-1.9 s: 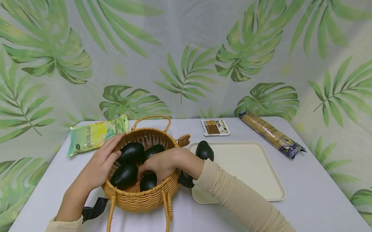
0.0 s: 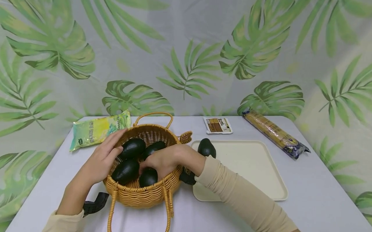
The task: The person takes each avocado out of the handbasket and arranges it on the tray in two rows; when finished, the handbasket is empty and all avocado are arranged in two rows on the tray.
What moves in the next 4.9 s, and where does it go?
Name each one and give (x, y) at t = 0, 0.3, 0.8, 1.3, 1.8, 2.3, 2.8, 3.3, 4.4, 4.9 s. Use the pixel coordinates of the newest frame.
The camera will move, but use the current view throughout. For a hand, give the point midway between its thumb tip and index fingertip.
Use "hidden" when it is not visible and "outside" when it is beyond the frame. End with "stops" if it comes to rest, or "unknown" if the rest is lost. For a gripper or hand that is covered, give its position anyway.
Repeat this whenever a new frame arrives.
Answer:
dark green avocado: (148, 177) (149, 178) (151, 179) (148, 176) (146, 169) (151, 162) (154, 162) (156, 161) (172, 156) (179, 157)
right hand: (151, 181) (152, 183) (153, 183) (149, 178) (145, 168) (149, 160) (152, 159) (156, 159) (174, 156) (182, 157)

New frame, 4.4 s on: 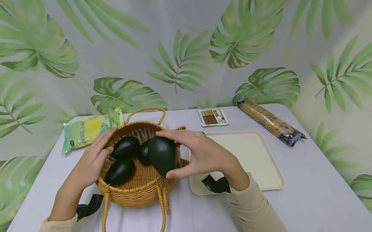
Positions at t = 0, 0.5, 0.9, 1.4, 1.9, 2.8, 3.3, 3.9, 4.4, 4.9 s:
dark green avocado: (163, 155) (173, 156) (182, 151) (195, 143) (201, 138) (212, 135) (217, 135) (221, 138) stops
right hand: (165, 155) (173, 155) (183, 148) (194, 141) (200, 135) (211, 132) (215, 132) (221, 134) stops

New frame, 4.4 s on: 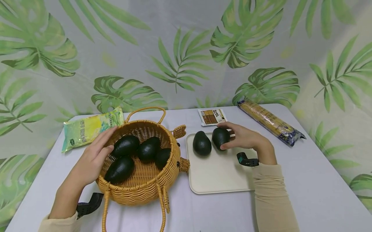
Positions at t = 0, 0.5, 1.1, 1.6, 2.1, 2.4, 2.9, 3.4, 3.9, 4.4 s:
right hand: (221, 136) (220, 135) (220, 135) (221, 129) (217, 117) (208, 111) (186, 114) (161, 123) (145, 135) (143, 148)

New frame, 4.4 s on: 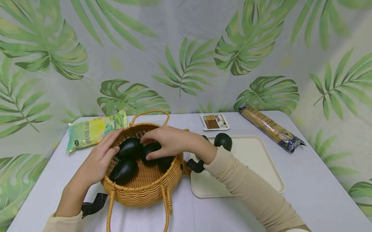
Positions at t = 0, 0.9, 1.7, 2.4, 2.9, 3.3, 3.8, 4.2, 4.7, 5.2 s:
dark green avocado: (166, 163) (166, 163) (162, 167) (156, 167) (152, 170) (150, 167) (149, 165) (147, 161) (150, 159) (150, 156)
right hand: (147, 150) (162, 164) (163, 167) (161, 173) (152, 171) (148, 166) (143, 161) (143, 155) (147, 152) (150, 151)

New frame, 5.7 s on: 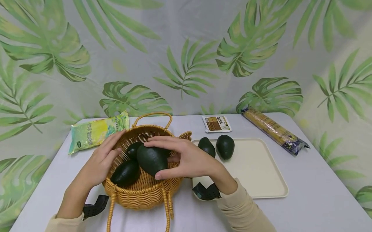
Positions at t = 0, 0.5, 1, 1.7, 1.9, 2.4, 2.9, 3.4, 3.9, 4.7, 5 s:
dark green avocado: (153, 160) (163, 156) (176, 154) (201, 142) (207, 138) (221, 134) (230, 135) (238, 134) (246, 136) (250, 142) (247, 144)
right hand: (154, 159) (163, 156) (175, 155) (200, 145) (206, 141) (219, 135) (227, 135) (233, 132) (240, 134) (244, 138) (242, 141)

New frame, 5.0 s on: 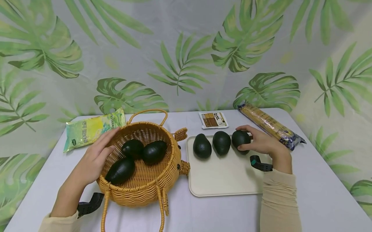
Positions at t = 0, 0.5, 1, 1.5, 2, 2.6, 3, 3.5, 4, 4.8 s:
right hand: (238, 138) (238, 137) (239, 133) (240, 125) (235, 118) (219, 114) (205, 114) (189, 111) (173, 111) (147, 121)

